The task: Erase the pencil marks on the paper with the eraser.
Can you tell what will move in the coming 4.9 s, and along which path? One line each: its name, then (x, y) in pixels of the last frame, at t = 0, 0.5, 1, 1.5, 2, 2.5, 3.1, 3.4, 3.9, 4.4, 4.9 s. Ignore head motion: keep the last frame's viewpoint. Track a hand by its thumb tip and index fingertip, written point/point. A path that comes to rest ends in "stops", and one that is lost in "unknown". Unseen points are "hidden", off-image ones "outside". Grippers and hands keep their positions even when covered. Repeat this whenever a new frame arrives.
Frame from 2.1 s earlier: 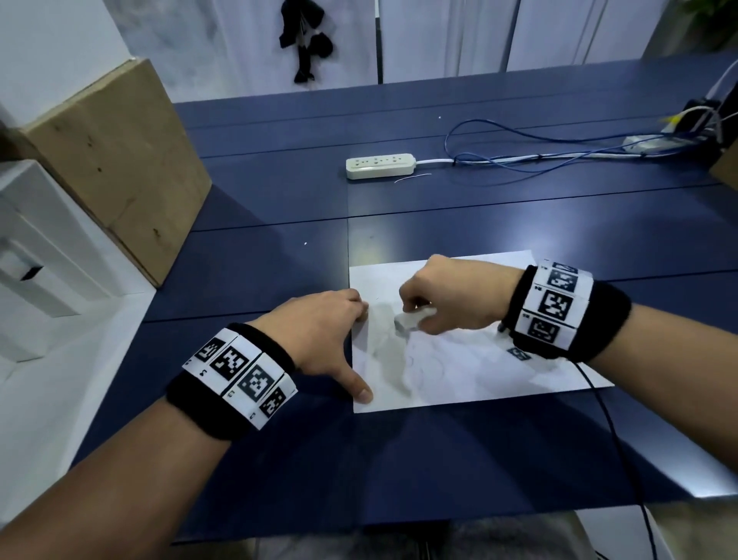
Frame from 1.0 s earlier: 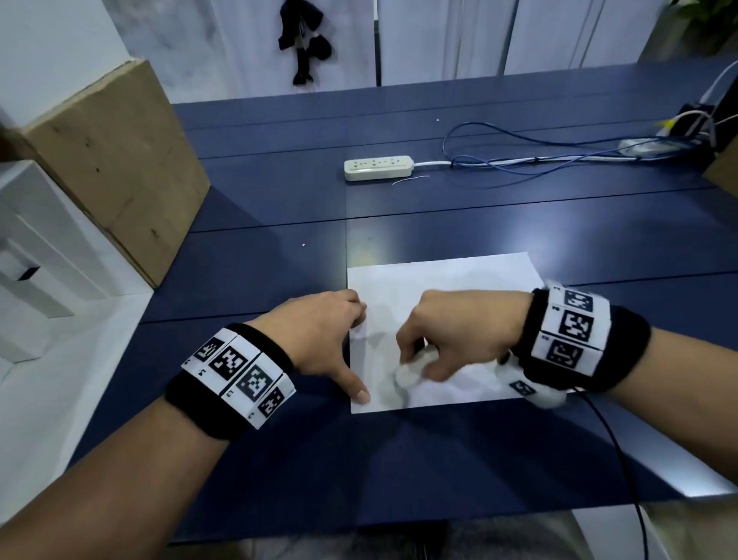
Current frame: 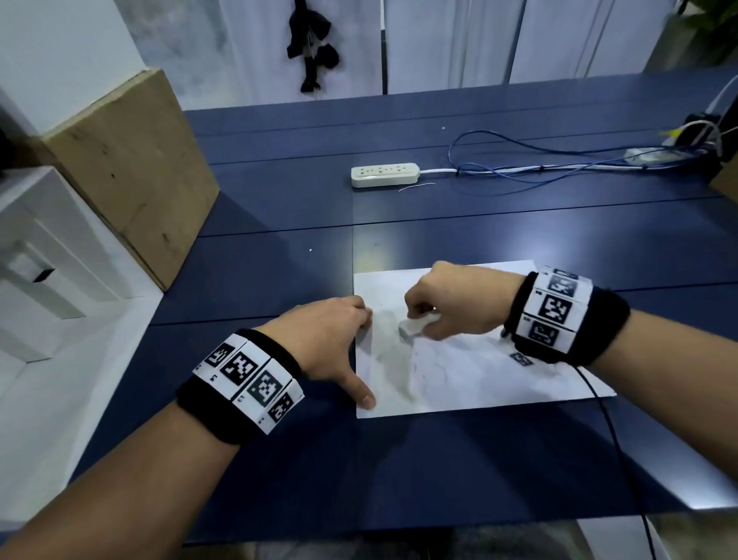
white eraser: (416, 324) (420, 358) (422, 367) (417, 323) (422, 326) (425, 336) (423, 372) (438, 376) (431, 382) (435, 351) (432, 317)
right hand: (423, 328)/(418, 321) (430, 363)/(415, 352) (429, 367)/(411, 357) (424, 328)/(415, 319) (426, 332)/(419, 322) (435, 337)/(427, 333) (429, 372)/(413, 361) (448, 375)/(431, 370) (441, 388)/(421, 379) (439, 353)/(426, 347) (436, 320)/(429, 314)

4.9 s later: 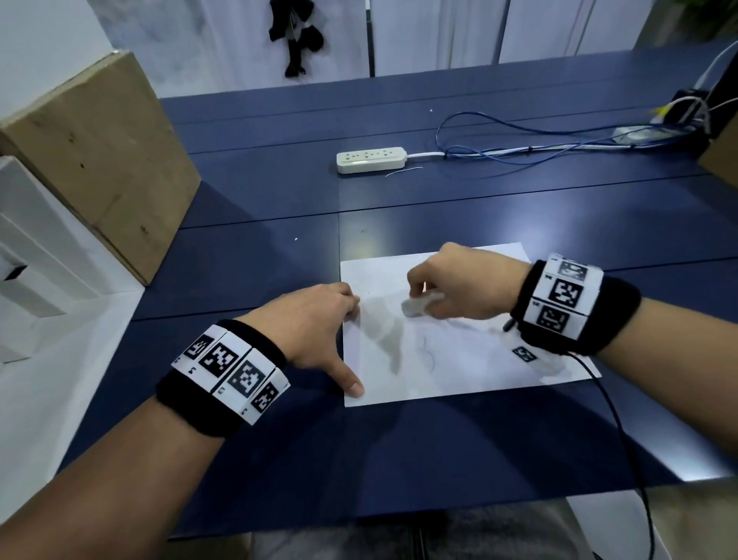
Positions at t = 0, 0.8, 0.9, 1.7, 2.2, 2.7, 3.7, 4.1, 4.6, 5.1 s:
white eraser: (420, 304) (422, 304) (425, 317) (430, 315) (434, 341) (445, 365) (443, 316) (442, 323) (442, 343) (443, 361)
right hand: (424, 306)/(416, 301) (425, 309)/(423, 307) (434, 324)/(432, 319) (433, 319)/(430, 315) (437, 346)/(432, 341) (440, 373)/(437, 362) (433, 316)/(439, 310) (438, 321)/(439, 319) (439, 353)/(439, 341) (442, 374)/(439, 359)

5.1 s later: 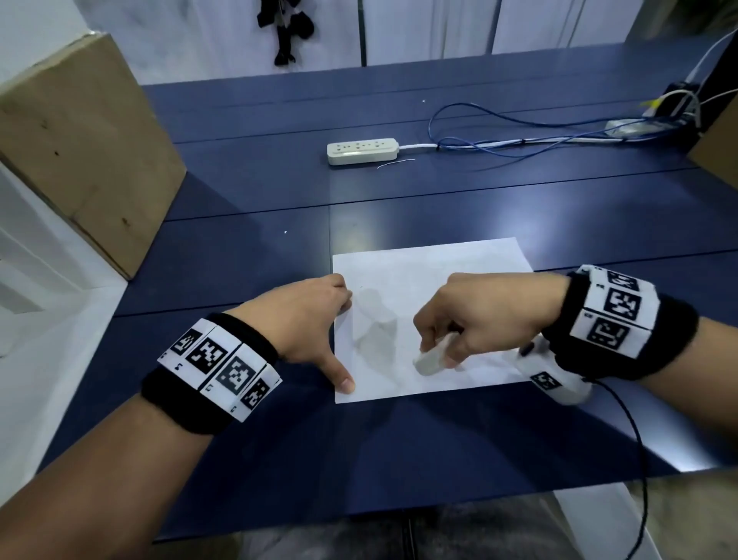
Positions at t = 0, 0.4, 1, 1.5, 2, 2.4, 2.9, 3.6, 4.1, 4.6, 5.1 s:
white eraser: (435, 356) (442, 371) (431, 307) (430, 314) (437, 353) (440, 351) (488, 269) (449, 280) (455, 281) (450, 248) (455, 266)
left hand: (352, 391)/(338, 319) (352, 393)/(341, 319) (353, 392)/(341, 318) (353, 393)/(341, 319) (351, 393)/(339, 318) (351, 394)/(342, 317) (412, 292)/(398, 260) (429, 306)/(409, 273) (418, 323)/(407, 267) (414, 328)/(406, 272) (424, 320)/(414, 274)
right hand: (434, 369)/(431, 353) (444, 370)/(433, 359) (423, 316)/(433, 307) (429, 320)/(433, 310) (431, 359)/(434, 349) (449, 351)/(423, 341) (489, 279)/(478, 271) (463, 285)/(450, 277) (465, 286)/(444, 277) (456, 255)/(442, 247) (465, 273)/(448, 265)

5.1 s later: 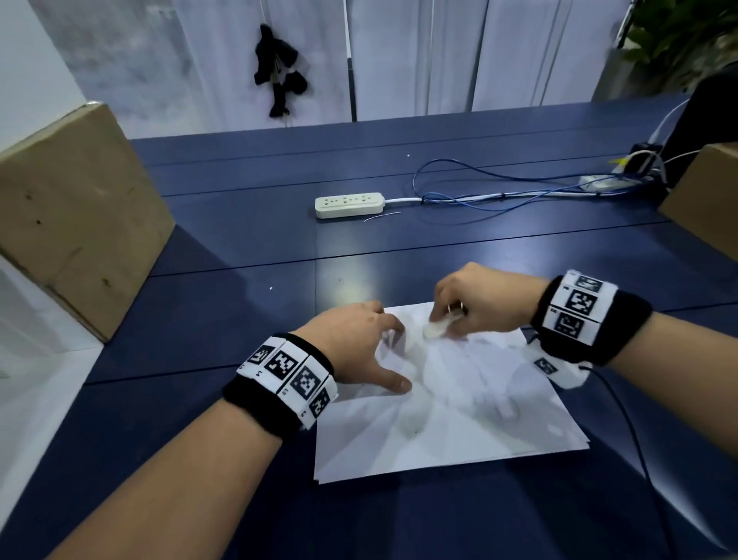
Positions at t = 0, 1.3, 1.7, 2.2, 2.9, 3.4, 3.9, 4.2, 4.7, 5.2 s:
white eraser: (441, 326) (451, 356) (452, 348) (448, 342) (462, 355) (451, 341) (446, 297) (457, 337) (451, 300) (456, 306)
right hand: (450, 334)/(434, 325) (463, 364)/(441, 354) (460, 355)/(448, 343) (454, 347)/(445, 336) (474, 354)/(459, 344) (462, 345)/(453, 334) (456, 306)/(455, 300) (471, 342)/(459, 331) (460, 310)/(458, 301) (467, 315)/(465, 307)

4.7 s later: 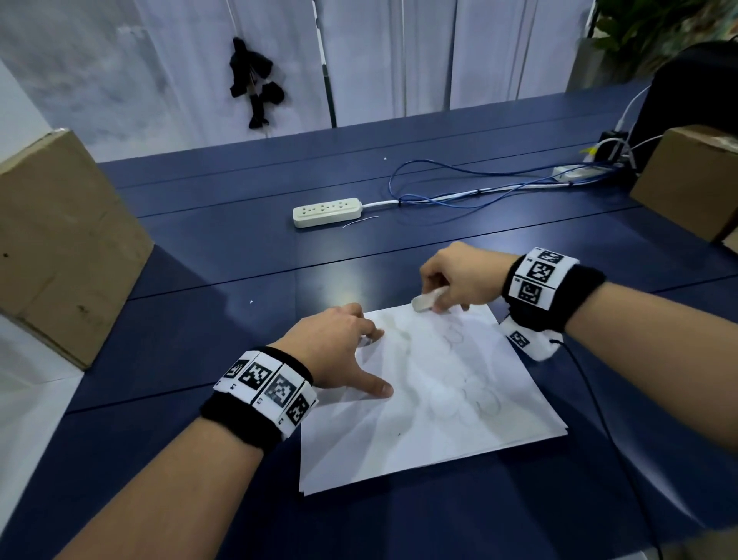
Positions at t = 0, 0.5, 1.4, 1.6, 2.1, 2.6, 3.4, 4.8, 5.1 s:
white eraser: (428, 300) (432, 306) (444, 341) (434, 297) (434, 307) (448, 347) (447, 345) (440, 303) (450, 334)
left hand: (394, 391)/(379, 334) (394, 390)/(380, 335) (392, 391)/(376, 337) (392, 392)/(377, 338) (392, 392)/(378, 336) (393, 391)/(379, 334) (397, 389)/(397, 333) (409, 384)/(394, 335) (409, 384)/(394, 336)
right hand: (437, 310)/(434, 301) (444, 314)/(441, 307) (458, 346)/(451, 336) (442, 307)/(442, 300) (446, 317)/(445, 308) (462, 352)/(452, 343) (463, 353)/(455, 341) (434, 307)/(444, 300) (447, 331)/(450, 326)

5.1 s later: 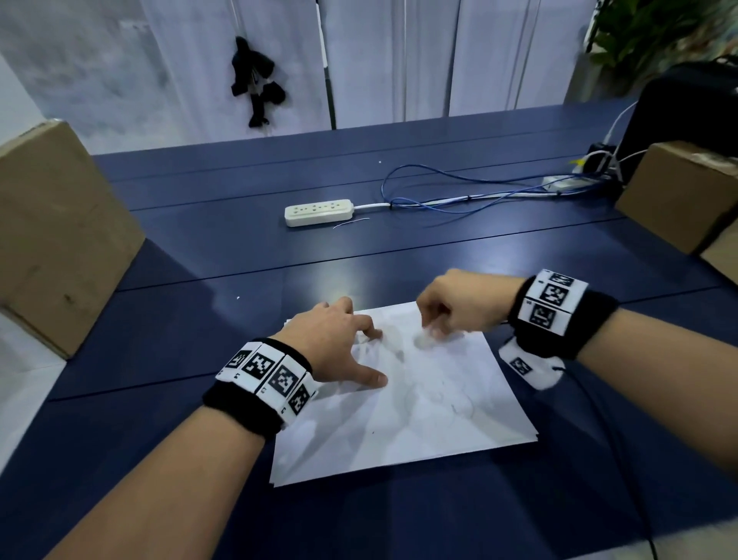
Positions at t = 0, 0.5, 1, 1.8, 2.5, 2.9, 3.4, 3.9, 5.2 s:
white eraser: (430, 335) (423, 300) (430, 310) (428, 306) (432, 299) (429, 299) (430, 309) (446, 348) (433, 309)
right hand: (428, 332)/(431, 327) (415, 304)/(430, 297) (429, 315)/(440, 309) (426, 312)/(436, 306) (425, 304)/(443, 298) (423, 304)/(435, 298) (431, 313)/(438, 307) (446, 350)/(448, 343) (431, 313)/(437, 307)

